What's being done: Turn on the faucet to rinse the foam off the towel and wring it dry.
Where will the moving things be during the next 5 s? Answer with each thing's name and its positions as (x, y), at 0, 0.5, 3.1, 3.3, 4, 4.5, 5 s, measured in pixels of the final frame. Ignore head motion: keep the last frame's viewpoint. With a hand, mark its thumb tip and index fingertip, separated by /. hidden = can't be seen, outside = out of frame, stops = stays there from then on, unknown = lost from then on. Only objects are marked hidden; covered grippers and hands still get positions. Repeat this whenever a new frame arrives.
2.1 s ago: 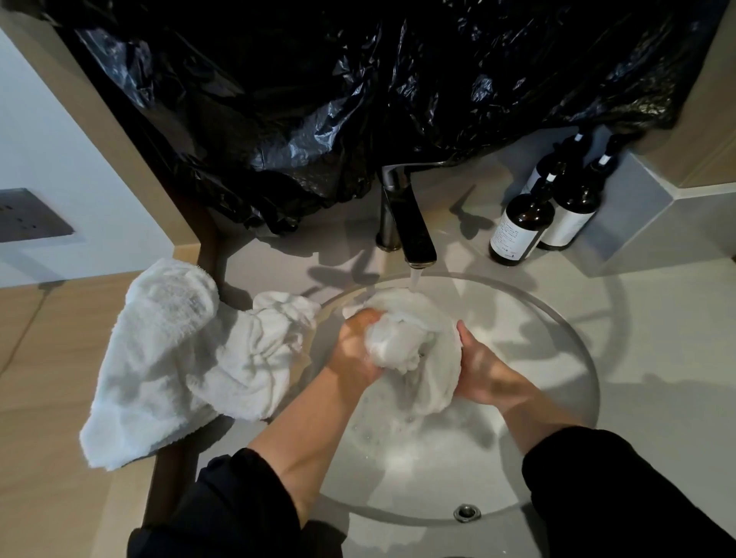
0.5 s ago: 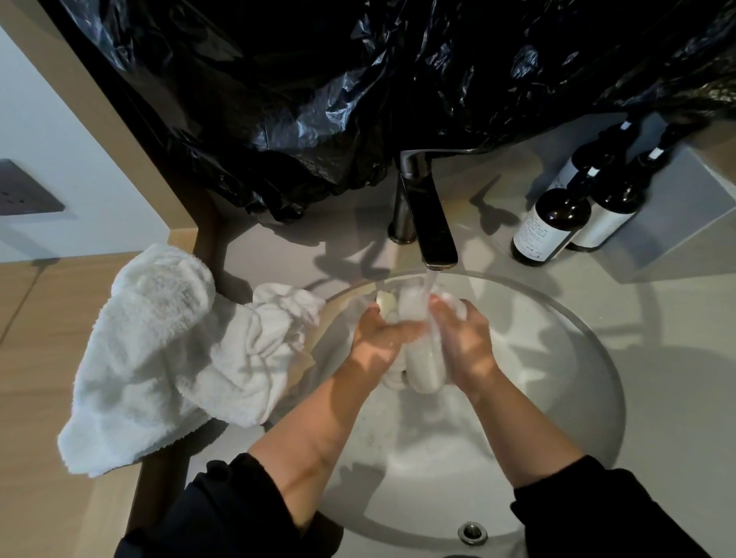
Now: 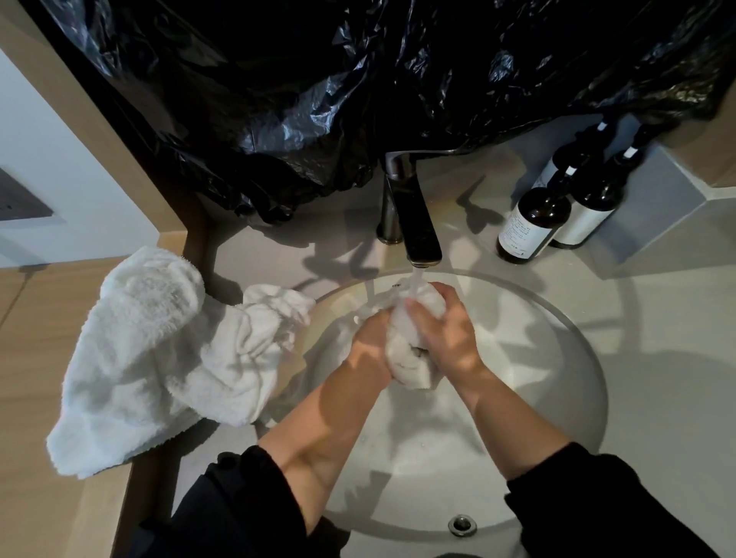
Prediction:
wet white towel: (412, 336) (400, 338) (387, 328) (389, 328) (390, 393) (431, 365) (395, 322)
right hand: (404, 294)/(421, 286) (421, 274)/(400, 309) (401, 277)/(391, 295) (402, 275)/(393, 292) (369, 368)/(370, 346) (420, 339)/(403, 334) (400, 295)/(409, 278)

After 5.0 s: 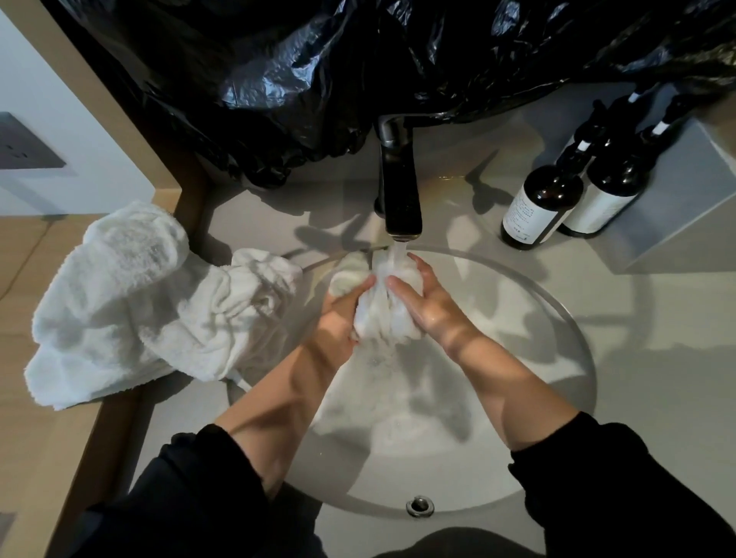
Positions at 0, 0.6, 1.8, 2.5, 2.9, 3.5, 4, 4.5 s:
wet white towel: (382, 299) (403, 330) (378, 334) (434, 249) (439, 182) (478, 165) (410, 314) (439, 327)
left hand: (374, 280)/(370, 280) (409, 284)/(389, 298) (343, 287)/(366, 303) (319, 289)/(327, 283) (376, 294)/(417, 213) (437, 261)/(433, 233) (452, 314)/(468, 280) (341, 286)/(339, 328)
right hand: (385, 271)/(402, 255) (410, 277)/(403, 291) (391, 299)/(387, 309) (523, 169)/(530, 249) outside/(506, 30) outside (472, 332)/(458, 206) (432, 289)/(422, 272)

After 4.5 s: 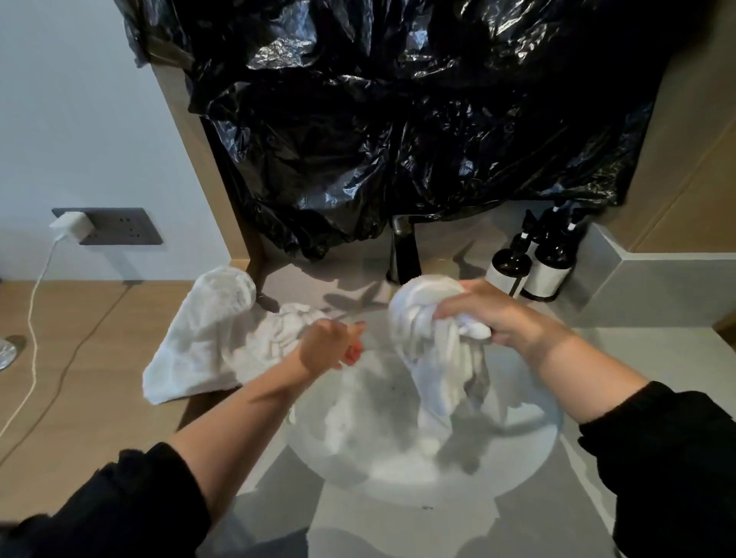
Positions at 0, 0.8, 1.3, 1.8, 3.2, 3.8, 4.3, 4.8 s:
wet white towel: (437, 345) (370, 365) (378, 364) (388, 362) (449, 301) (401, 349) (392, 348) (361, 344)
left hand: (367, 321)/(365, 353) (363, 325)/(373, 332) (385, 299)/(383, 325) (389, 306)/(401, 317) (424, 343)/(418, 327) (412, 304)/(412, 317) (396, 300)/(388, 306) (377, 304)/(372, 307)
right hand: (431, 318)/(424, 308) (428, 307)/(391, 322) (412, 304)/(400, 313) (422, 297)/(403, 312) (507, 248)/(482, 247) (424, 307)/(417, 331) (432, 315)/(413, 337) (419, 391)/(410, 386)

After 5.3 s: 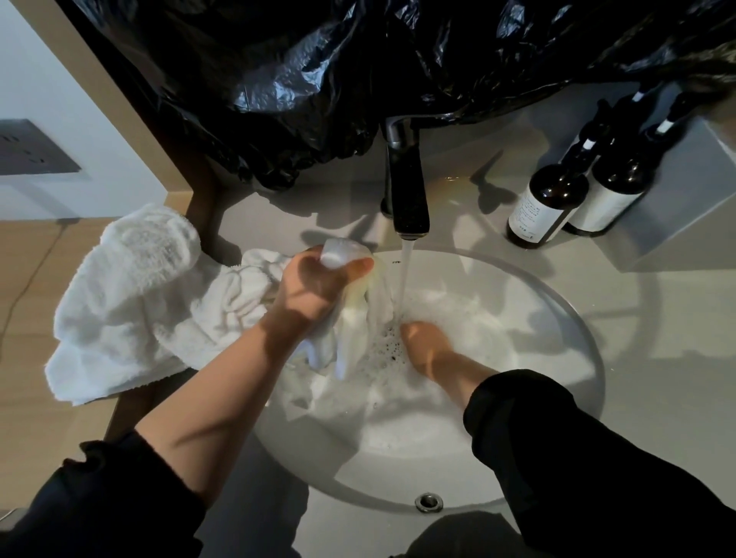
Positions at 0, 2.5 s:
wet white towel: (345, 311) (366, 310)
left hand: (369, 255)/(363, 253) (367, 267)/(371, 276)
right hand: (409, 333)/(403, 337) (390, 244)/(380, 265)

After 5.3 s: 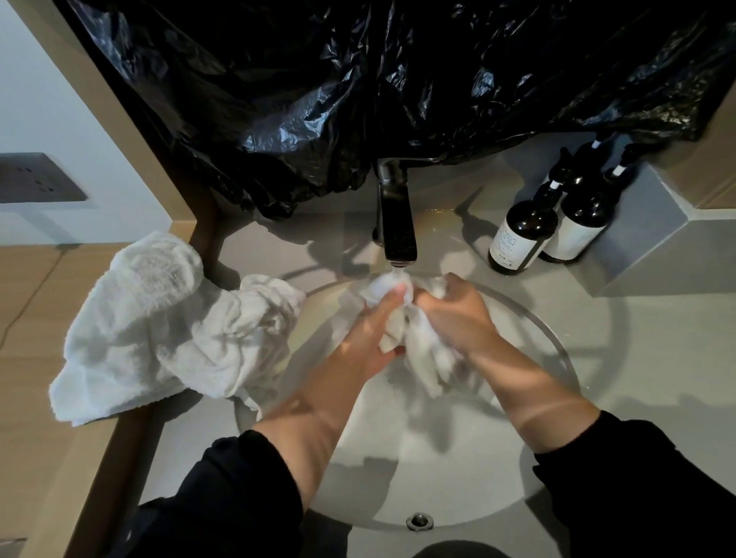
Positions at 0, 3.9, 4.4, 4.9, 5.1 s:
wet white towel: (412, 328) (375, 351) (399, 321) (427, 311) (435, 301)
right hand: (413, 286)/(421, 295) (375, 284)/(377, 298) (388, 301)/(408, 277) (439, 287)/(426, 286) (457, 272)/(449, 262)

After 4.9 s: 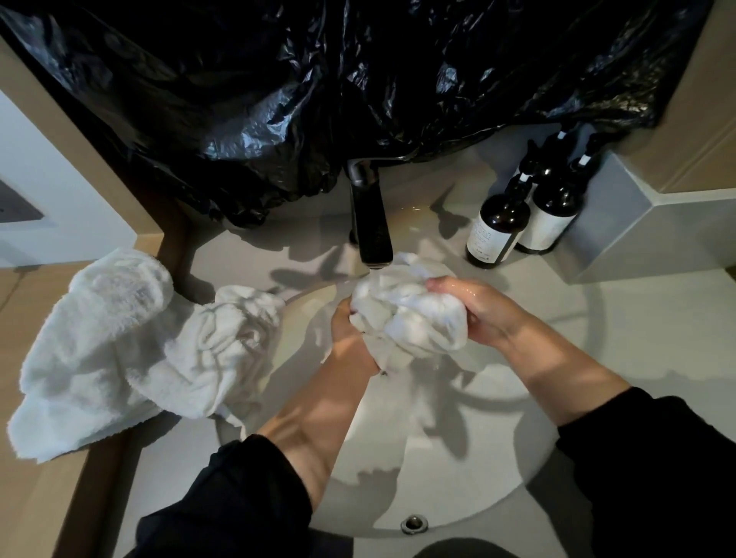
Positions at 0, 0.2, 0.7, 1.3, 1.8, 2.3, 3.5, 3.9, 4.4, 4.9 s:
wet white towel: (408, 311) (415, 300) (462, 288) (487, 270) (478, 320) (439, 338) (415, 334) (351, 365) (324, 370) (355, 345)
left hand: (360, 301)/(378, 298) (366, 298)/(385, 301) (383, 322)/(381, 308) (456, 285)/(467, 257) (456, 259)/(457, 246) (430, 282)/(436, 269) (423, 355)/(407, 331) (358, 391)/(375, 384) (351, 360)/(346, 358) (379, 302)/(390, 310)
right hand: (419, 286)/(406, 286) (434, 271)/(427, 261) (478, 188)/(473, 182) (532, 260)/(500, 209) (544, 164)/(530, 277) (453, 367)/(455, 313) (448, 221)/(441, 209) (431, 305)/(409, 299) (379, 300)/(361, 305) (435, 292)/(401, 298)

